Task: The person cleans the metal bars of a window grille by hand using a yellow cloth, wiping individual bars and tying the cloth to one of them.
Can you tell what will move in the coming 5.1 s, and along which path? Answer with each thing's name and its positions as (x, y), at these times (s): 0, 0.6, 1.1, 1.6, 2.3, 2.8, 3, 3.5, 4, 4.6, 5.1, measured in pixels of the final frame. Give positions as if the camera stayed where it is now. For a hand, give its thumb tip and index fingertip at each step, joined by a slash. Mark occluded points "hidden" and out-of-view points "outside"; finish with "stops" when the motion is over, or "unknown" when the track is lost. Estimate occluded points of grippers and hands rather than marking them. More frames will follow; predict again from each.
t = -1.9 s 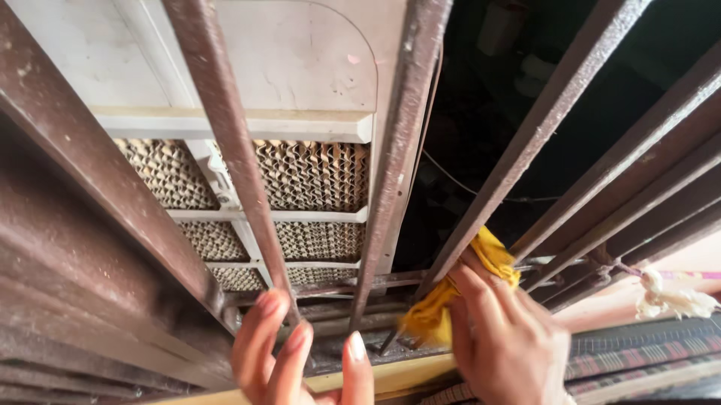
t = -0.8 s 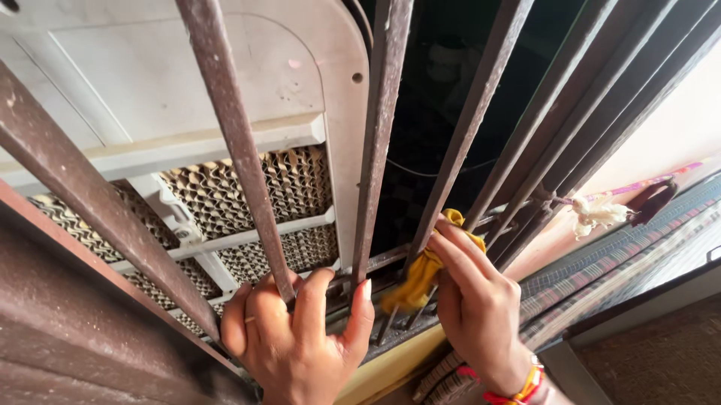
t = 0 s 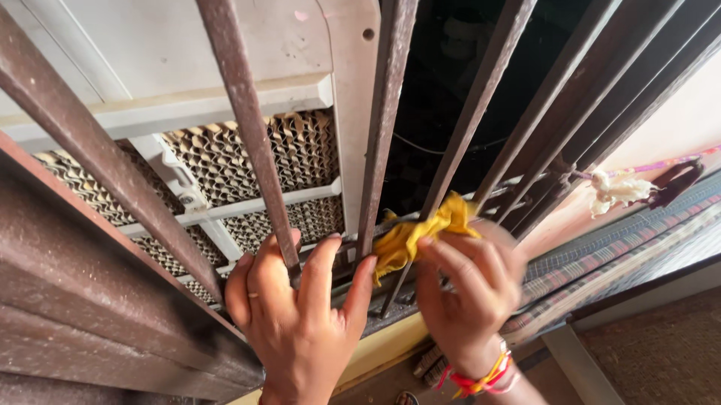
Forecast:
yellow cloth: (419, 234) (412, 240) (404, 251) (399, 252) (393, 267) (388, 281) (395, 259) (388, 282) (382, 293) (382, 300) (387, 309)
left hand: (365, 260)/(330, 240) (365, 262)/(335, 239) (359, 255)/(330, 232) (359, 251)/(328, 230) (365, 245)/(326, 225) (367, 245)/(329, 221) (366, 244)/(331, 220) (367, 239)/(333, 219) stops
right hand: (429, 254)/(428, 237) (441, 236)/(429, 222) (411, 258)/(412, 251) (403, 264)/(406, 252) (404, 270)/(404, 261) (397, 285)/(398, 275) (416, 262)/(422, 256) (402, 285)/(406, 281) (389, 300)/(392, 297) (388, 303)/(395, 302) (381, 310)/(375, 288)

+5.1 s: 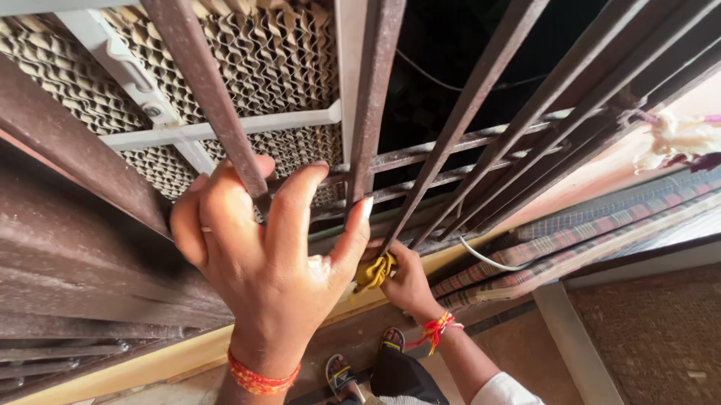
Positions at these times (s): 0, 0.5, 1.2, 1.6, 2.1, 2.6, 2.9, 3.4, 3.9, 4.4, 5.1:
yellow cloth: (375, 271) (402, 284) (375, 281) (376, 285) (377, 289) (375, 292) (374, 293) (373, 296) (361, 296) (369, 265) (364, 266)
left hand: (359, 200)/(314, 172) (362, 206)/(324, 177) (370, 206)/(326, 172) (369, 204)/(329, 168) (372, 206)/(332, 169) (371, 207)/(335, 173) (371, 201)/(330, 171) (371, 206)/(337, 168) (373, 214)/(339, 171) (355, 219)/(340, 170) (317, 231)/(338, 167)
right hand: (369, 271)/(364, 248) (420, 295)/(408, 268) (387, 304)/(374, 290) (361, 290)/(354, 266) (389, 302)/(366, 276) (351, 289)/(348, 276) (328, 287)/(326, 264) (377, 304)/(369, 282) (366, 309)/(354, 275) (362, 282)/(368, 252) (358, 274)/(354, 260)

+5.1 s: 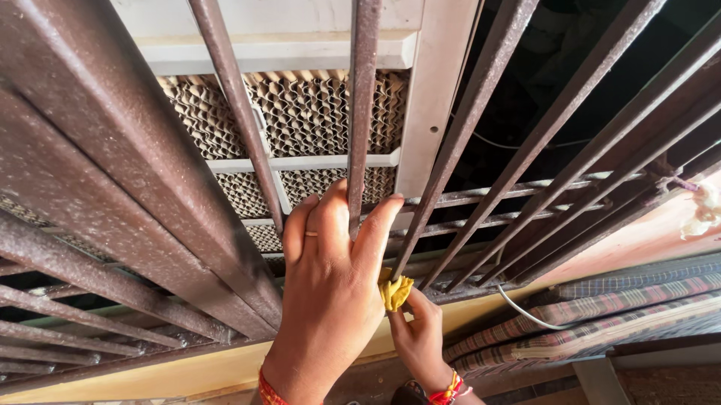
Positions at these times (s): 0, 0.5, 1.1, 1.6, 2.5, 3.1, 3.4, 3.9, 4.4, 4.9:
yellow cloth: (394, 291) (402, 281) (416, 275) (411, 263) (440, 176) (513, 178) (476, 204) (457, 198) (494, 192) (487, 197)
left hand: (365, 247)/(389, 196) (366, 246)/(385, 197) (372, 250)/(387, 202) (366, 255)/(387, 206) (358, 261)/(377, 212) (359, 255)/(381, 213) (366, 253)/(387, 214) (369, 246)/(391, 209) (370, 246)/(389, 210) (364, 244)/(382, 208)
right hand: (388, 298)/(385, 285) (396, 289)/(389, 276) (418, 293)/(419, 264) (409, 282)/(414, 260) (461, 186)/(456, 175) (482, 177)/(496, 166) (500, 209)/(494, 209) (487, 234)/(485, 214) (542, 240)/(498, 204) (503, 221)/(495, 159)

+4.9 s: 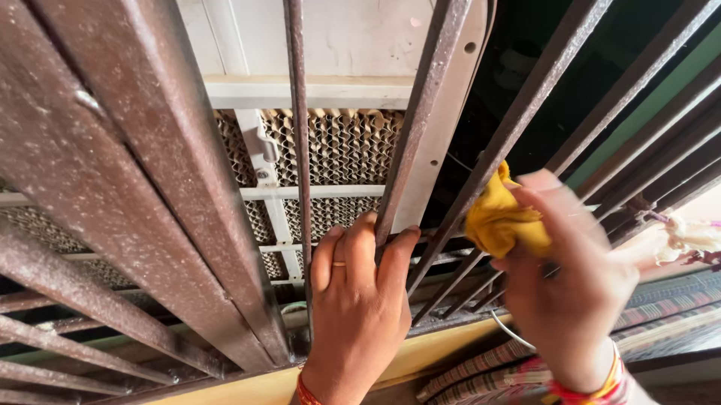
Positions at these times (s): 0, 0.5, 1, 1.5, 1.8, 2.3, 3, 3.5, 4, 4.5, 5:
yellow cloth: (505, 218) (446, 235) (459, 237) (436, 252) (429, 264) (440, 262) (431, 263) (487, 257) (484, 248) (465, 291) (463, 274)
left hand: (391, 265)/(408, 231) (380, 267)/(390, 220) (381, 266)/(392, 214) (387, 265)/(400, 212) (387, 263)/(400, 215) (383, 267)/(390, 221) (388, 263)/(399, 224) (383, 269)/(401, 230) (390, 266)/(403, 231) (387, 274)/(402, 240) (384, 279)/(400, 229)
right hand: (519, 240)/(511, 185) (458, 278)/(445, 178) (460, 251)/(477, 216) (438, 260)/(428, 238) (420, 277)/(412, 252) (415, 273)/(440, 245) (411, 271)/(419, 253) (468, 292)/(451, 246) (474, 271)/(474, 265) (446, 332)/(435, 292) (455, 310)/(447, 263)

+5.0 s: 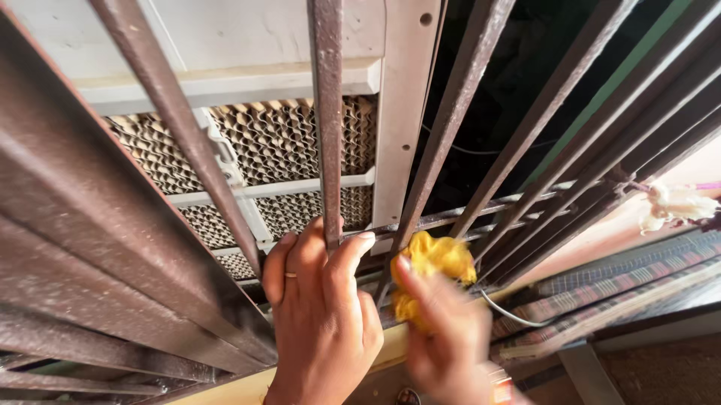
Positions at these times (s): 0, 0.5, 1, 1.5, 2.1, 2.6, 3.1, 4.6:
yellow cloth: (435, 270) (453, 233) (422, 234) (409, 260) (412, 246) (401, 253) (410, 235) (340, 250)
left hand: (350, 284)/(359, 233) (362, 286)/(378, 228) (411, 283)/(363, 225) (431, 346)/(352, 223) (394, 378)/(354, 229) (404, 377)/(346, 225) (319, 324)/(253, 286) (307, 262)/(308, 240)
right hand: (430, 307)/(416, 261) (392, 292)/(394, 247) (379, 269)/(387, 216) (399, 285)/(406, 272) (376, 262)/(398, 272) (371, 269)/(394, 269) (395, 276)/(383, 237) (320, 273)/(321, 228)

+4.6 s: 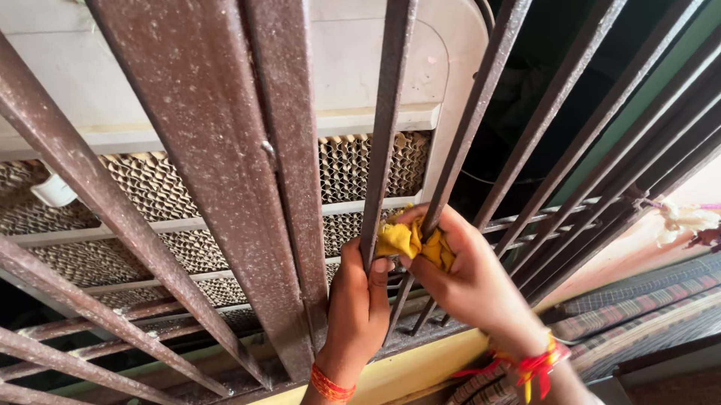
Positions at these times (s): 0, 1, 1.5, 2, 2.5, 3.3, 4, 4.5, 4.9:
yellow cloth: (415, 242) (451, 216) (457, 224) (447, 272) (424, 296) (404, 321) (410, 314) (408, 342) (419, 328)
left hand: (380, 257)/(376, 240) (382, 259)/(377, 238) (379, 256)/(376, 233) (383, 256)/(381, 233) (382, 254)/(380, 229) stops
right hand: (398, 262)/(398, 224) (424, 259)/(428, 225) (456, 252)/(453, 236) (421, 293)/(418, 281) (410, 306)/(400, 293) (396, 343)/(392, 333) (388, 345)/(389, 342) (418, 379)/(401, 356) (422, 354)/(406, 326)

